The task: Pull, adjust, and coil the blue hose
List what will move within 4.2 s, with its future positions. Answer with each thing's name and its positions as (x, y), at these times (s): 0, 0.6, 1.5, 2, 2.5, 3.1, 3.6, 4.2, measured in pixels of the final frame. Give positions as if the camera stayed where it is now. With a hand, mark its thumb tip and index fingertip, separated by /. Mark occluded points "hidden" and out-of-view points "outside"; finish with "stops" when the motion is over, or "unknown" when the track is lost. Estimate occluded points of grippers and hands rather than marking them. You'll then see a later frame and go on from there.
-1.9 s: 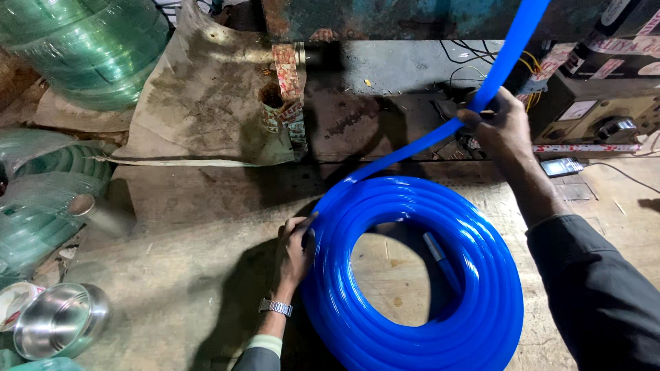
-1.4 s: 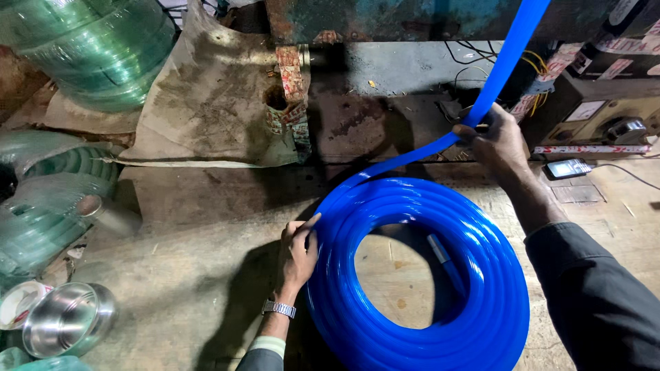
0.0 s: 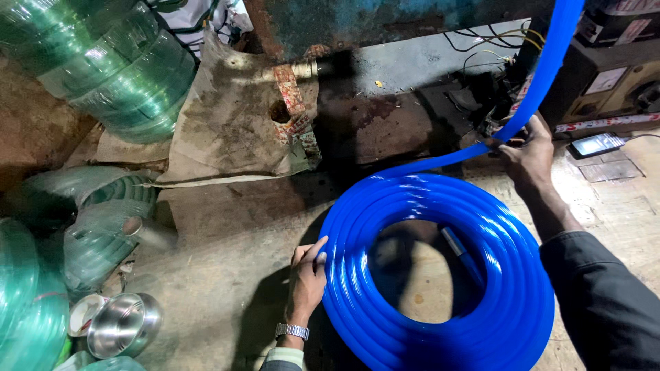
left hand: (321, 256)/(326, 238) (320, 262)/(323, 247) (326, 240)/(325, 226) (344, 192)/(347, 184) (380, 173)/(378, 169) (384, 175)/(383, 170) (367, 182)/(365, 174) (325, 220)/(332, 204)
right hand: (486, 140)/(504, 125) (500, 132)/(509, 131) (539, 140)/(558, 129) (558, 152)/(575, 141) (548, 167)/(562, 156) (555, 182)/(567, 172) (553, 203)/(560, 195) (562, 230)/(560, 218)

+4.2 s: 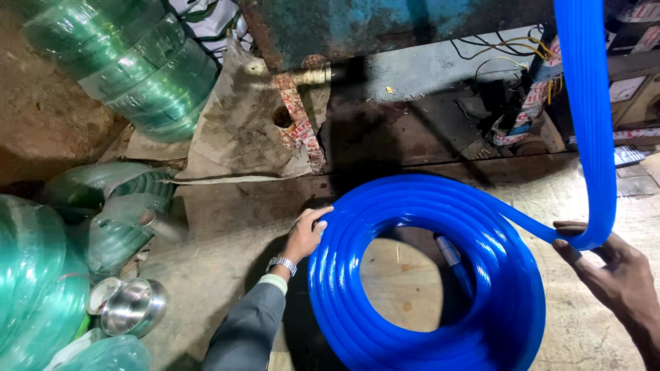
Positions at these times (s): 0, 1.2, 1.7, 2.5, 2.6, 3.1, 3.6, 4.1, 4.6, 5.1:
blue hose: (423, 203) (422, 213) (449, 219) (451, 223) (458, 229) (474, 230) (468, 229) (460, 224) (444, 218) (434, 215)
left hand: (322, 222)/(331, 207) (371, 273)/(374, 255) (506, 192)/(490, 146) (461, 315)/(475, 277) (475, 329)/(502, 299) outside outside outside (474, 364)/outside outside
right hand: (556, 245)/(557, 232) (527, 314)/(534, 280) (518, 321)/(518, 293) (550, 312)/(535, 285) (554, 302)/(537, 284) (555, 283)/(549, 269) (572, 277)/(563, 265) (567, 281)/(558, 269) (551, 293)/(563, 272) (546, 295)/(552, 265)

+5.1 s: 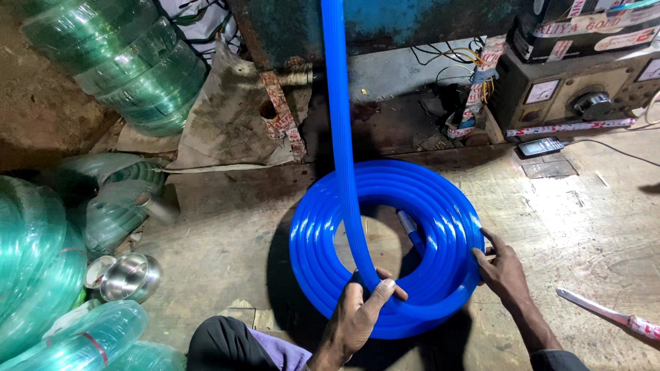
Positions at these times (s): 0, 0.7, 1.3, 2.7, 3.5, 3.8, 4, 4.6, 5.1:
left hand: (392, 279)/(404, 300) (328, 241)/(330, 251) (317, 250)/(325, 255) (307, 261)/(308, 247) (306, 269)/(309, 259) (307, 270)/(310, 264) (309, 270)/(306, 261) (310, 277)/(299, 268) (312, 282)/(293, 267)
right hand: (473, 247)/(481, 226) (461, 266)/(481, 238) (446, 321)/(433, 292) (456, 319)/(441, 306) (450, 328)/(442, 307) (436, 328)/(422, 316) (432, 325)/(421, 311) (424, 337)/(422, 319) (409, 347)/(402, 322)

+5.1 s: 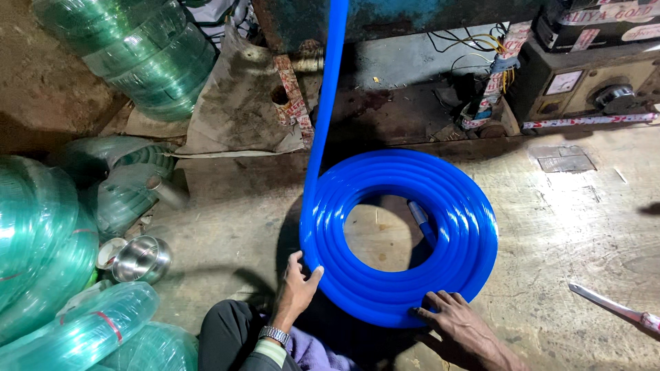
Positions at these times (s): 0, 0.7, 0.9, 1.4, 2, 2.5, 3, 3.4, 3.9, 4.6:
blue hose: (398, 173) (398, 172) (400, 173) (391, 172) (391, 172) (392, 172) (392, 171) (387, 169) (386, 168) (371, 162)
left hand: (320, 268)/(301, 253) (326, 270)/(296, 230) (328, 230)/(298, 199) (308, 203)/(302, 200) (304, 212)/(298, 211) (305, 213)/(301, 214) (306, 213)/(299, 206) (306, 202)/(306, 187) (305, 201)/(306, 190) (302, 199)/(305, 189)
right hand: (416, 334)/(410, 311) (351, 322)/(347, 286) (342, 311)/(339, 288) (349, 315)/(338, 287) (350, 314)/(337, 289) (347, 314)/(337, 287) (343, 316)/(338, 289) (338, 287)/(343, 272) (381, 92)/(405, 63) (399, 62)/(406, 49)

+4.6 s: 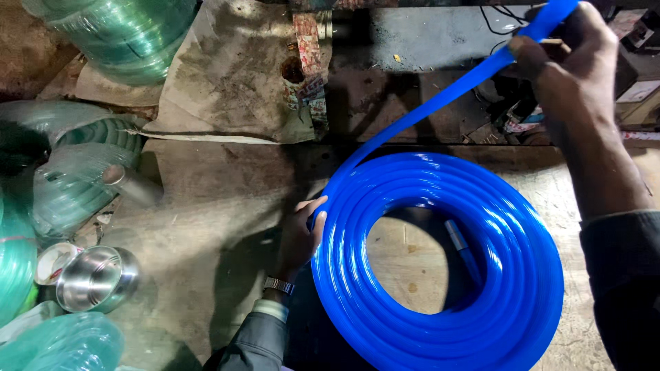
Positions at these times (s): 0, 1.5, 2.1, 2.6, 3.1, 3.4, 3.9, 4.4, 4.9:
right hand: (512, 43)/(530, 24) (498, 120)/(520, 113) (496, 134)/(515, 122) (499, 144)/(521, 130) (503, 147)/(519, 133) (542, 113)/(570, 77) (574, 140)/(605, 126) (571, 171)/(601, 160) (548, 200)/(575, 191)

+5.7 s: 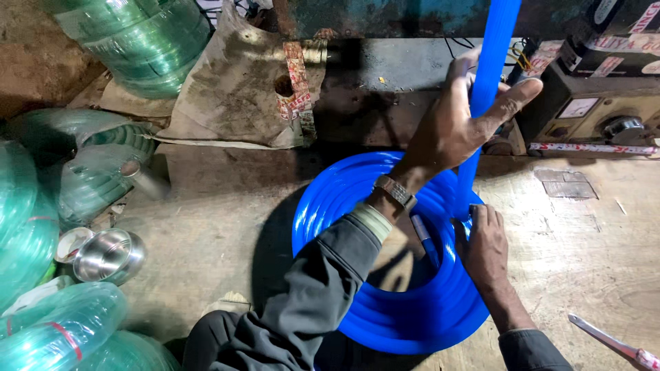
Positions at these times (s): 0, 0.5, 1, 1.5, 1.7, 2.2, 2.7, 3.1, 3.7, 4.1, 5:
left hand: (531, 92)/(500, 51) (496, 166)/(515, 174) (507, 215)/(530, 215) (536, 246)/(507, 273) (531, 259)/(516, 284) (502, 270)/(497, 275) (491, 277)/(489, 262) (465, 269)/(472, 269) (448, 271)/(444, 262) (450, 277)/(446, 272) (422, 237)/(420, 231)
right hand: (454, 219)/(468, 213) (485, 235)/(500, 225) (513, 239)/(513, 244) (517, 239)/(502, 232) (521, 242)/(503, 223) (500, 267)/(501, 258) (509, 249)/(506, 237) (496, 242)/(496, 235) (485, 255)/(497, 236) (491, 258)/(499, 239) (485, 261)/(496, 239)

